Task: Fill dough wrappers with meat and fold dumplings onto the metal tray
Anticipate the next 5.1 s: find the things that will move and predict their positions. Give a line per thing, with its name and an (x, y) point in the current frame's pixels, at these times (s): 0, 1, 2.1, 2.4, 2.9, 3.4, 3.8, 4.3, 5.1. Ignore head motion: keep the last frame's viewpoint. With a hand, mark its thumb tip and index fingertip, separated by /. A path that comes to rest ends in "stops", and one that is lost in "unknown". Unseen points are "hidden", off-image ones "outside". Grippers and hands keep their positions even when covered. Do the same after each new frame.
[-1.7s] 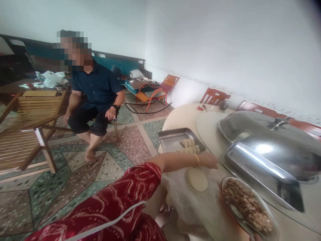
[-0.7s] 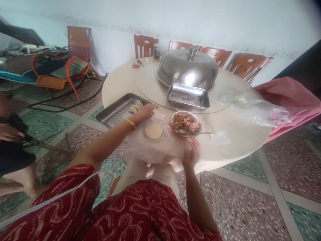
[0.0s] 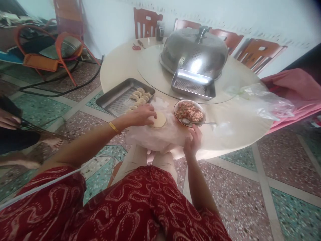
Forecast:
left hand: (153, 122)/(155, 120) (159, 126)/(158, 125) (162, 124)/(159, 123) (161, 123)/(158, 125) (159, 120)/(156, 122) (158, 119)/(157, 121) (152, 123)/(153, 123) (154, 123)/(154, 125) (155, 122)/(154, 124)
right hand: (188, 136)/(187, 130) (165, 138)/(164, 137) (162, 136)/(162, 135) (161, 136)/(161, 136) (166, 130)/(164, 128) (162, 121)/(161, 121) (165, 122)/(163, 124) (164, 122)/(163, 123) (155, 124)/(156, 128)

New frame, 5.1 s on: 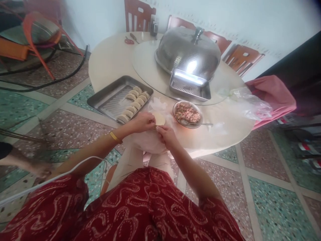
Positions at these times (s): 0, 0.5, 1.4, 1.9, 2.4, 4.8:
left hand: (154, 124)/(153, 126) (154, 124)/(154, 126) (155, 118)/(155, 121) (155, 119)/(155, 121) (159, 127)/(158, 125) (144, 152)/(150, 144)
right hand: (156, 126)/(156, 130) (154, 125)/(157, 129) (160, 128)/(159, 129) (161, 133)/(157, 131) (160, 134)/(159, 128) unknown

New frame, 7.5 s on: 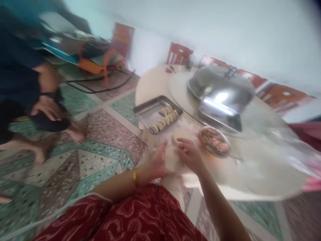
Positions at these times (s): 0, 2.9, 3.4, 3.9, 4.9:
round dough wrapper: (173, 159) hidden (170, 159) (185, 164) (188, 164)

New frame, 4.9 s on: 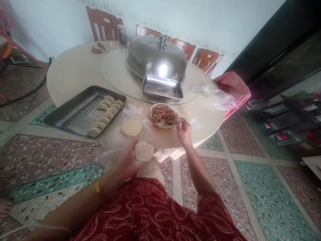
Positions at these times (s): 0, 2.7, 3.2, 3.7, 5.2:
round dough wrapper: (144, 151) hidden hidden (154, 148) (153, 139)
metal spoon: (175, 122) (177, 121) (176, 124) (176, 124) (162, 139)
right hand: (179, 118)/(177, 121) (180, 122)/(176, 123) (180, 128)/(176, 128) (185, 123)/(181, 125) (177, 148)/(171, 145)

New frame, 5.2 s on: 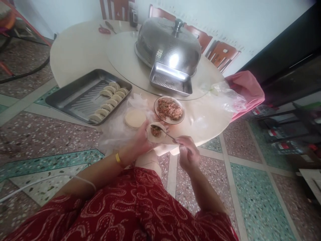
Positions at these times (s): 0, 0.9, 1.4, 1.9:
metal spoon: (168, 135) (174, 136) (183, 122) (177, 123)
right hand: (181, 146)/(175, 142) (192, 151)/(187, 149) (195, 130)/(191, 128) (182, 127)/(178, 126)

